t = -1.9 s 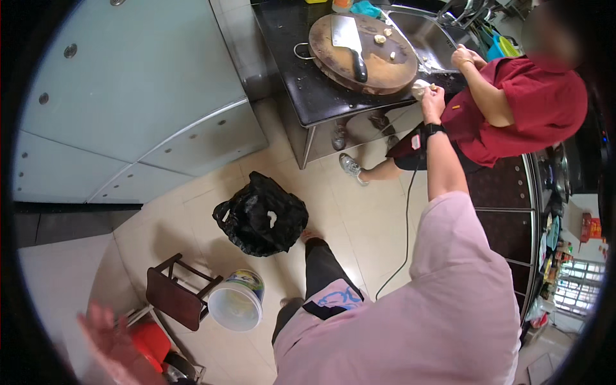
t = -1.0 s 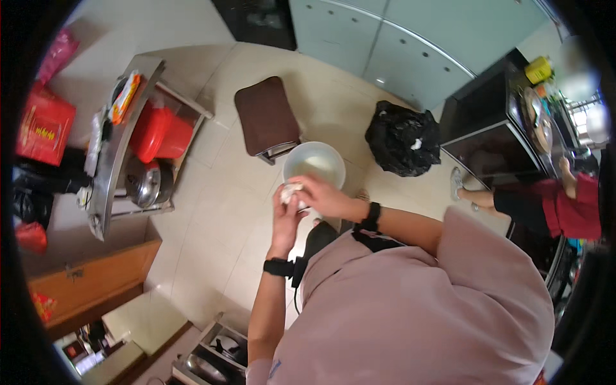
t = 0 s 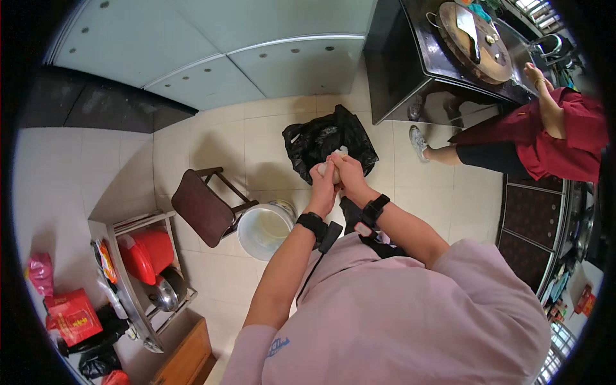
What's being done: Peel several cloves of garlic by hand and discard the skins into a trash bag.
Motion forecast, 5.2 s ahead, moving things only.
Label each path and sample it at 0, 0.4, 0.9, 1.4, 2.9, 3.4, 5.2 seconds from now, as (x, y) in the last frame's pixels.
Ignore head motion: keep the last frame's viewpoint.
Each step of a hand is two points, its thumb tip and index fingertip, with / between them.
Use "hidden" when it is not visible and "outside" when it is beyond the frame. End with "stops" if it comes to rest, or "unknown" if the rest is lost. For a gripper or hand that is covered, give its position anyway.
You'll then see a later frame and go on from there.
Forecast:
white garlic bulb: (328, 170) (335, 161) (329, 171) (324, 172) (331, 167) (328, 166) (274, 187)
papery garlic skin piece: hidden hidden hidden (338, 168) hidden hidden (351, 164)
left hand: (328, 161)/(326, 162) (328, 152)/(327, 152) (320, 159)/(322, 160) (316, 164)/(316, 161) (320, 158)/(326, 154) (331, 162)/(326, 155) (262, 183)/(273, 180)
right hand: (334, 155)/(329, 158) (341, 144)/(335, 149) (348, 152)/(339, 154) (341, 149)/(337, 157) (336, 167)/(336, 153) (338, 163)/(334, 156) (349, 156)/(350, 154)

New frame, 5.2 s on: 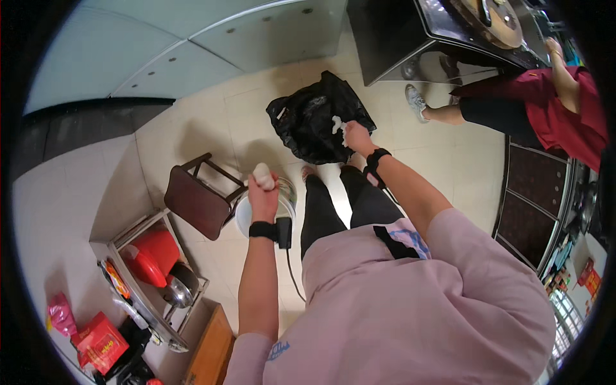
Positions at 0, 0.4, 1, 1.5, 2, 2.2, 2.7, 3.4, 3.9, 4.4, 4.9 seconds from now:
white garlic bulb: (263, 177) (273, 218) (312, 173) (318, 169) (316, 160) (318, 156) (322, 152) (320, 152) (317, 155) (326, 155) (311, 157)
papery garlic skin piece: (345, 138) (337, 124) hidden hidden hidden hidden hidden hidden hidden hidden hidden
left hand: (249, 176)/(261, 170) (259, 216)/(269, 209) (304, 172)/(303, 161) (313, 174)/(306, 157) (314, 165)/(303, 149) (316, 165)/(309, 146) (325, 158)/(316, 146) (318, 152)/(312, 141) (319, 155)/(311, 144) (318, 153)/(316, 142) (307, 157)/(301, 147)
right hand: (342, 129)/(343, 127) (338, 125)/(338, 117) (316, 178)/(314, 159) (326, 173)/(316, 149) (326, 165)/(322, 140) (328, 163)/(324, 139) (332, 158)/(328, 135) (327, 156)/(325, 140) (325, 163)/(328, 145) (337, 135)/(337, 142) (334, 130)/(334, 133)

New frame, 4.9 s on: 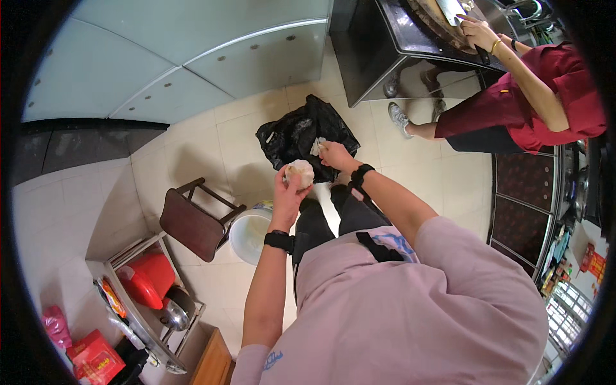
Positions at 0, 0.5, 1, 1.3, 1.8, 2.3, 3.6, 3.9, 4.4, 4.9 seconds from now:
white garlic bulb: (299, 174) (293, 177) (293, 180) (293, 181) (291, 179) (291, 177) (292, 171) (291, 171) (288, 180) (288, 174)
left hand: (295, 174)/(290, 166) (296, 182)/(284, 168) (283, 177)/(291, 169) (282, 172)/(291, 166) (280, 165)/(292, 160) (282, 164)/(292, 158) (276, 165)/(282, 159) (279, 167)/(281, 158) (282, 171)/(283, 166) (278, 164)/(279, 162)
right hand: (320, 150)/(320, 152) (301, 183)/(296, 165) (298, 178)/(294, 173) (295, 172)/(296, 168) (284, 168)/(287, 167) (285, 166)/(286, 161) (322, 129)/(319, 135) (315, 142)/(318, 138) (290, 174)/(289, 168) (298, 159)/(301, 159)

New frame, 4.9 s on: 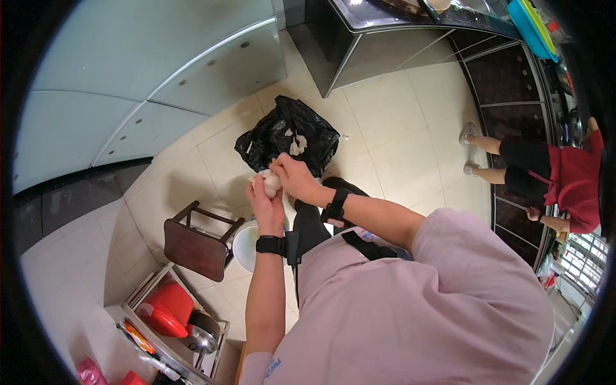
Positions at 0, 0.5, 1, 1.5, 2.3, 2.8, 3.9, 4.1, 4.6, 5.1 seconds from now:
white garlic bulb: (269, 183) (272, 188) (297, 204) (303, 231) (330, 216) (318, 210) (311, 222) (303, 230) (315, 218) (328, 232)
left hand: (256, 176)/(258, 173) (264, 185)/(262, 182) (292, 201)/(293, 196) (291, 230)/(298, 224) (326, 214)/(325, 209) (310, 210)/(310, 203) (304, 224)/(304, 216) (299, 232)/(295, 226) (309, 219)/(311, 213) (322, 232)/(320, 227)
right hand: (275, 166)/(278, 165) (289, 155)/(295, 156) (303, 203)/(300, 192) (311, 168)/(310, 168) (358, 136)/(359, 129) (326, 173)/(325, 170) (265, 200)/(260, 200) (259, 202)/(257, 201) (295, 195)/(294, 193) (306, 152)/(307, 150)

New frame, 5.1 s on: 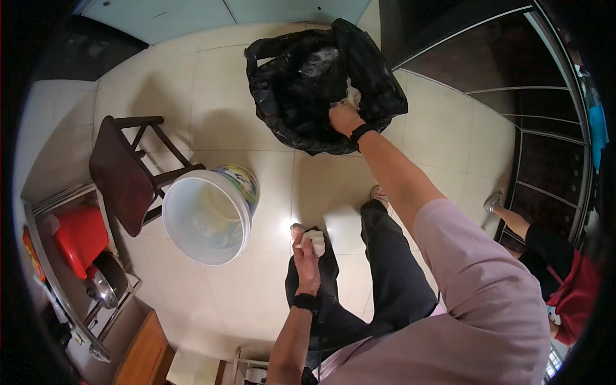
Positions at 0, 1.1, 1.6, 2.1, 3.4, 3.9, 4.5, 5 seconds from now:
white garlic bulb: (314, 244) (378, 133) (394, 99) (356, 111) (357, 101) (359, 110) (341, 146) (333, 154)
garlic clove: hidden hidden hidden hidden hidden hidden (369, 78) (351, 86)
left hand: (307, 239)/(305, 231) (376, 128)/(345, 108) (381, 93)/(359, 75) (351, 95)/(347, 89) (325, 44)/(346, 57) (334, 48)/(352, 61) (355, 77)/(352, 80) (350, 102)/(337, 86)
right hand: (334, 116)/(335, 116) (395, 144)/(378, 104) (423, 93)/(391, 77) (367, 106)/(372, 113) (387, 50)/(363, 94) (378, 73)/(379, 94) (375, 51)/(365, 87) (357, 72)/(348, 96)

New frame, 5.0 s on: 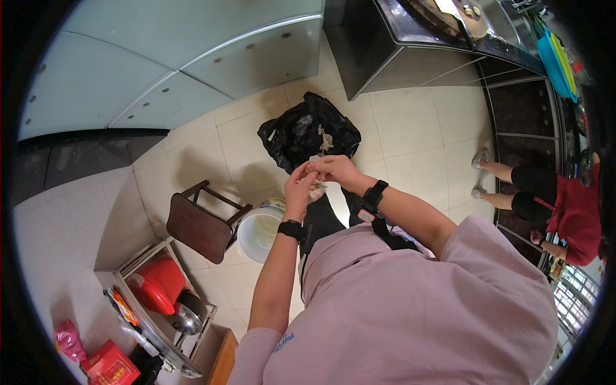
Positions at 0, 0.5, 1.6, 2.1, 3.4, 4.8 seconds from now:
garlic clove: (314, 166) (312, 170) (318, 164) (307, 164) (295, 169) (322, 168)
left hand: (315, 172)/(310, 163) (308, 169)/(307, 164) (315, 168)/(313, 162) (307, 166)/(304, 163) (300, 165)/(295, 160) (325, 170)/(322, 166)
right hand: (313, 163)/(314, 170) (312, 155)/(311, 163) (316, 156)/(314, 165) (317, 153)/(317, 158) (299, 161)/(305, 160) (327, 167)/(327, 163)

